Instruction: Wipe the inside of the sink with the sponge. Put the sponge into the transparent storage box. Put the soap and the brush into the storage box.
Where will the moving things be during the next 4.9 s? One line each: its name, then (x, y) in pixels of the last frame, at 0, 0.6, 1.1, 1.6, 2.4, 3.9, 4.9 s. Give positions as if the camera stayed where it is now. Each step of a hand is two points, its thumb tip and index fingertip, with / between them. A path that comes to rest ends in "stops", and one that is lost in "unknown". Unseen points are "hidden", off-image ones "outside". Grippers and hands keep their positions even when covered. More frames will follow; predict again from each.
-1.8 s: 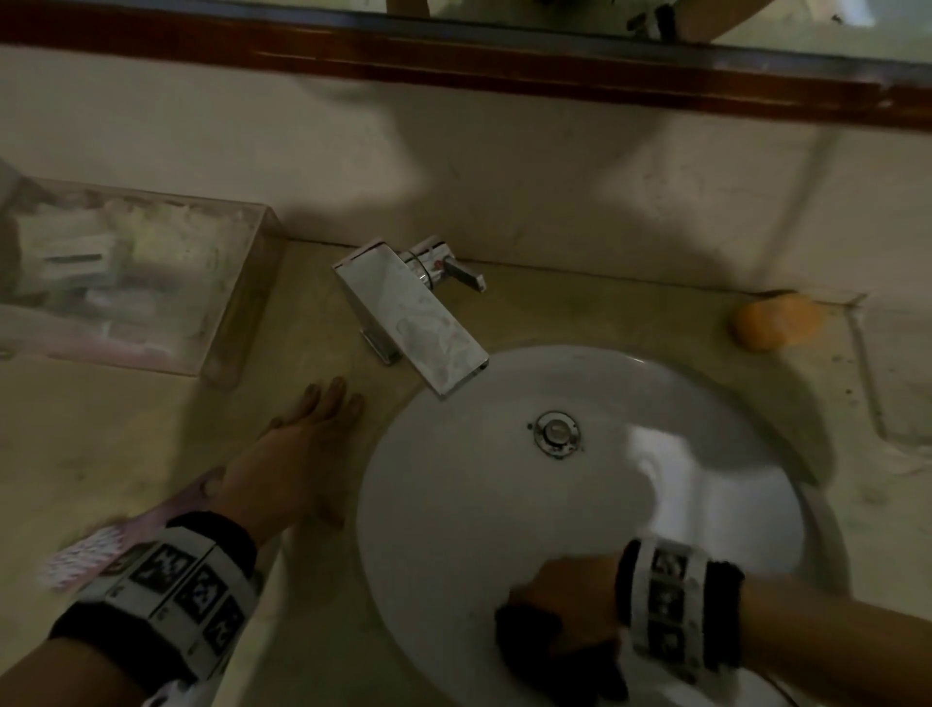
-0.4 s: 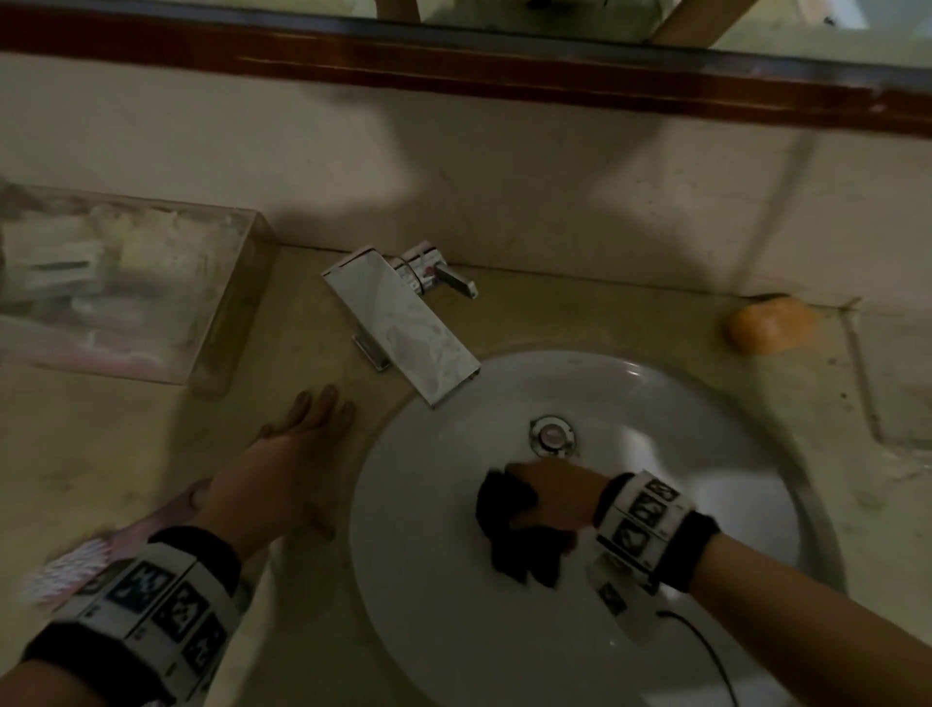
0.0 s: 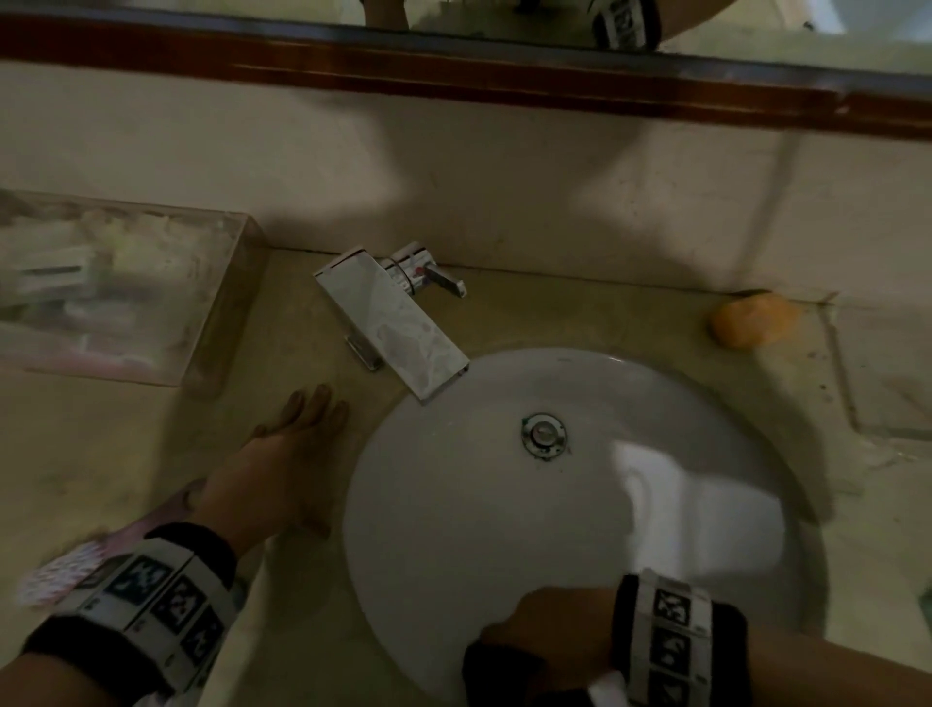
black sponge cloth: (510, 678) (484, 577) (608, 577) (791, 508) outside (926, 409) (926, 409)
orange soap bar: (754, 321) (754, 321) (754, 321) (754, 321) (754, 321) (783, 319) (756, 317)
left hand: (356, 549)/(310, 393) (343, 530)/(340, 396) (594, 531)/(591, 520) (776, 500)/(755, 422) outside (815, 373)/(823, 311) (763, 367)/(755, 313)
right hand: (498, 675)/(496, 633) (482, 572)/(484, 522) (613, 599)/(635, 567) (888, 620)/(859, 508) outside outside outside

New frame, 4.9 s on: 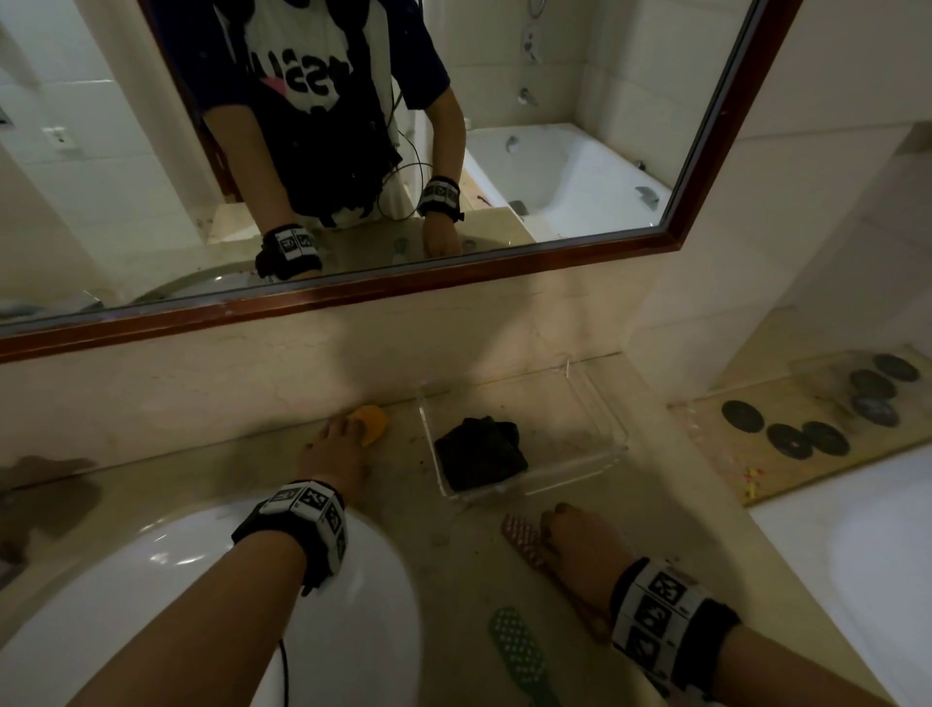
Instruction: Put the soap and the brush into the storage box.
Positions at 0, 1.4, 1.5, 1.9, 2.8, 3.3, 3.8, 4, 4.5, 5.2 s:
orange soap bar: (366, 424) (364, 424) (377, 423) (461, 390) (467, 401) (455, 402) stops
pink scrub brush: (550, 566) (545, 392) (541, 397) (535, 407) (542, 430) stops
pink scrub brush: (638, 590) (638, 590) (638, 590) (638, 590) (638, 590) (648, 594) (643, 599) (648, 560) (628, 450) (579, 371)
green scrub brush: (523, 659) (523, 659) (523, 659) (523, 659) (523, 659) outside outside (561, 690) (560, 484) (552, 401)
left hand: (367, 464)/(358, 423) (373, 420)/(360, 440) (388, 425)/(371, 444) (468, 407)/(441, 383) (459, 431)/(466, 399) (536, 677)/(563, 661) (536, 689)/(557, 650) (537, 664)/(559, 621) (544, 478)/(557, 444) (525, 403)/(540, 396)
right hand: (533, 532)/(547, 539) (534, 411)/(559, 405) (529, 416)/(554, 407) (523, 423)/(547, 422) (568, 439)/(578, 427) (662, 629)/(691, 628) (661, 636)/(662, 573) (662, 606)/(681, 578) (629, 485)/(663, 498) (581, 404)/(599, 401)

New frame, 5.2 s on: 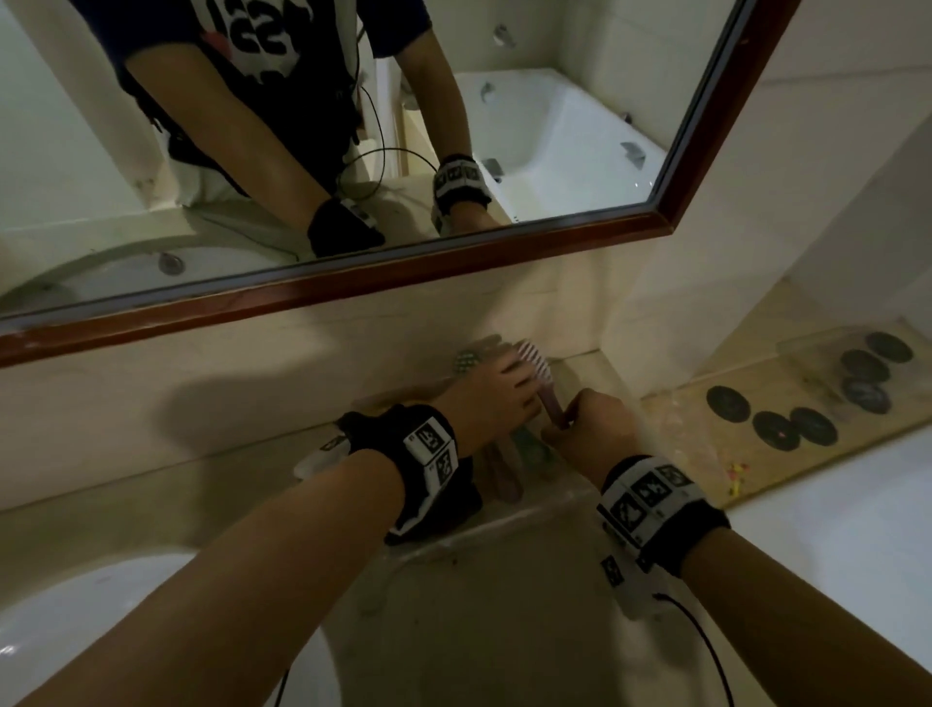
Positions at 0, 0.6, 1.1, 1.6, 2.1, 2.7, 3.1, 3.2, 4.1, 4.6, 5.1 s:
pink scrub brush: (502, 474) (502, 474) (464, 425) (467, 400) (456, 407) (463, 419) stops
green scrub brush: (513, 423) (514, 419) (506, 408) (514, 406) (522, 404) (517, 391) (509, 396) (503, 399) (502, 427) stops
left hand: (480, 426)/(498, 417) (504, 454)/(509, 427) (505, 483)/(499, 476) (495, 459)/(501, 440) (484, 466)/(491, 454) (481, 487)/(476, 495) (476, 495)/(476, 506) (475, 497)/(474, 506) (483, 488)/(488, 476) (383, 459)/(394, 417) outside
right hand: (547, 426)/(570, 419) (548, 432)/(556, 417) (519, 443)/(533, 434) (522, 441)/(534, 447) (523, 454)/(531, 435) (531, 412)/(536, 405) (515, 434)/(522, 426) (509, 437)/(517, 427) (519, 426)/(555, 421) (497, 408)/(509, 392) (112, 673)/(162, 655)

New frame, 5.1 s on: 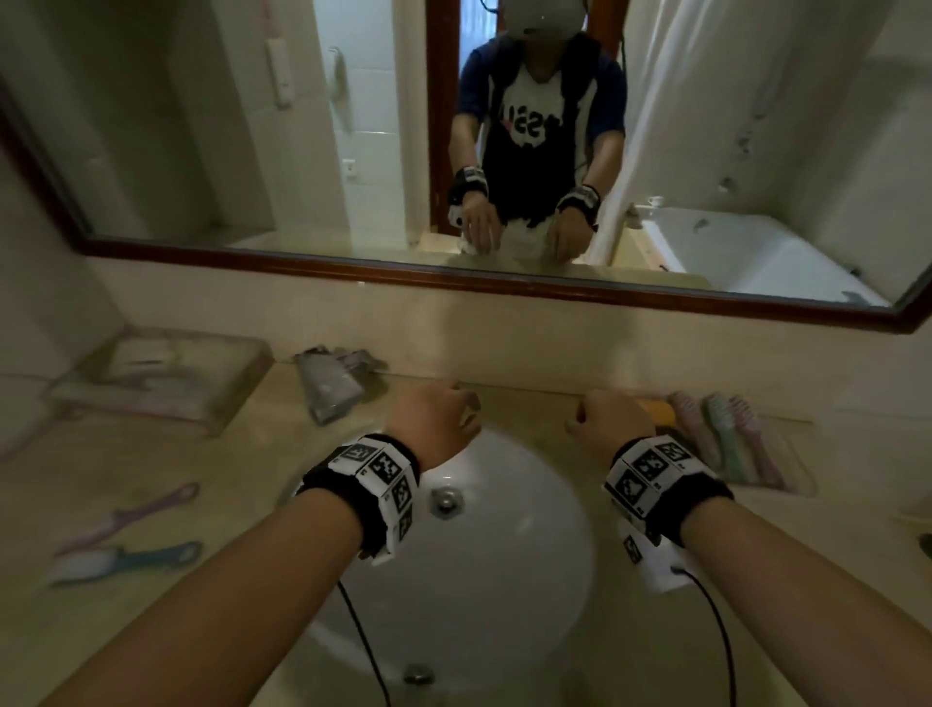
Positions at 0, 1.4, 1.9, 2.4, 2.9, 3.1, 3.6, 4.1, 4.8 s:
light pink scrub brush: (128, 518) (117, 509) (131, 427) (383, 377) (766, 405) (815, 396) (795, 380) (769, 401) (720, 406)
dark teal scrub brush: (125, 561) (120, 555) (22, 480) (292, 453) (662, 432) (718, 409) (734, 381) (725, 400) (705, 408)
left hand: (480, 412)/(480, 406) (75, 565)/(91, 531) (59, 479)/(67, 453) (331, 391)/(340, 369) (634, 387)/(630, 363) (676, 377)/(667, 356) (689, 362)/(686, 342) (684, 394)/(686, 374) (668, 392)/(676, 386)
right hand: (567, 421)/(580, 427) (176, 495)/(186, 479) (192, 453)/(211, 414) (406, 434)/(429, 400) (741, 456)/(754, 392) (792, 443)/(805, 424) (784, 408)/(790, 412) (755, 430)/(759, 426) (716, 429)/(712, 430)

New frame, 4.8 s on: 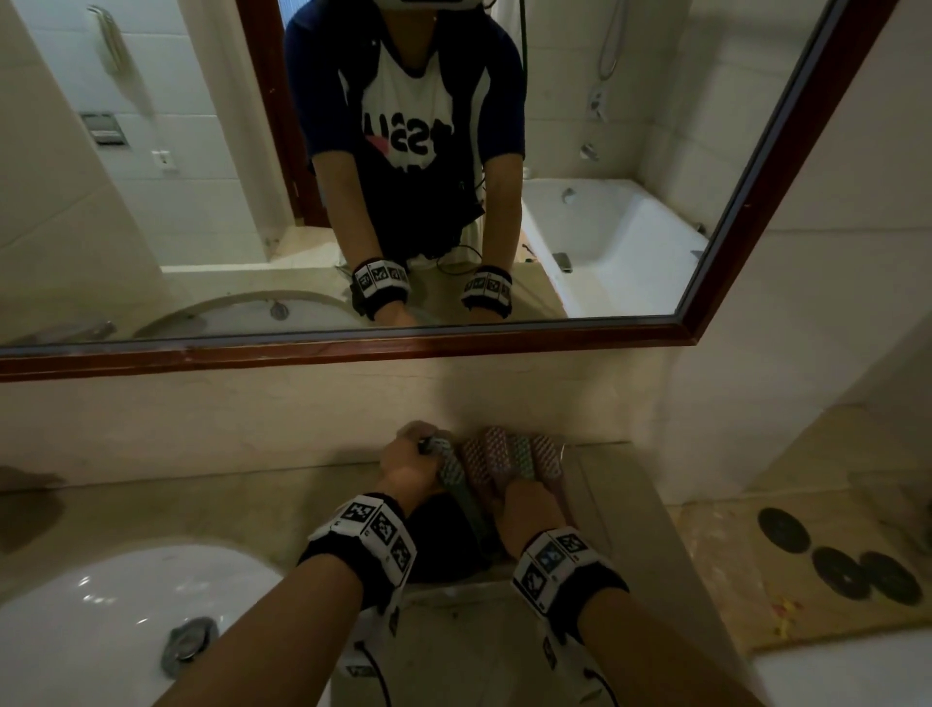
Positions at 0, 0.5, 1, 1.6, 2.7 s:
dark teal scrub brush: (460, 488) (461, 498) (471, 478) (515, 521) (521, 541)
left hand: (443, 452)/(451, 441) (428, 456)/(423, 443) (442, 454)/(450, 440) (485, 509)/(471, 489) (444, 549)/(445, 505)
right hand: (500, 492)/(504, 487) (508, 501)/(515, 503) (505, 471)/(519, 452) (544, 523)/(543, 485) (552, 542)/(546, 524)

